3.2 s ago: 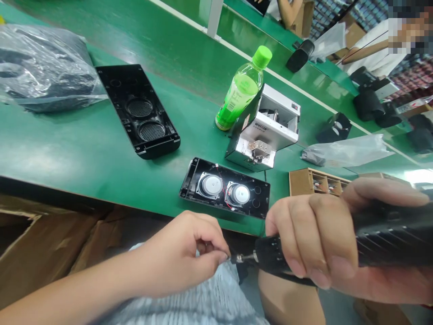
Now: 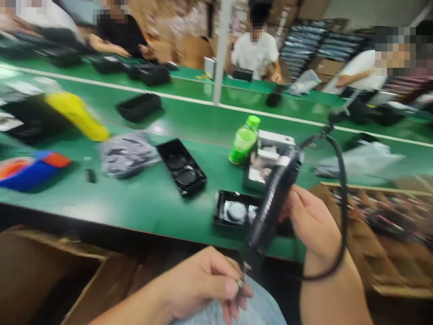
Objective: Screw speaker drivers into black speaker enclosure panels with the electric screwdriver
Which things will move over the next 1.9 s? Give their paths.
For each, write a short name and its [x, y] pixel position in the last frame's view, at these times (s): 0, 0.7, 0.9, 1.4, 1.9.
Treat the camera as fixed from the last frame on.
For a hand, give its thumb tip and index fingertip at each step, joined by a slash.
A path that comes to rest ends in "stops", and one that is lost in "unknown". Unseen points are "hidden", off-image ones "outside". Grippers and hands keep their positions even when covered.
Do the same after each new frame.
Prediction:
black electric screwdriver: [274, 203] [329, 197] [313, 189] [318, 191] [315, 187]
left hand: [245, 287]/[251, 296] [347, 314]/[348, 320] [337, 306]/[345, 315] [318, 295]/[322, 314] [315, 298]/[319, 306]
right hand: [293, 190]/[277, 188] [334, 317]/[340, 311] [329, 315]/[332, 314] [319, 308]/[324, 311] [314, 305]/[319, 305]

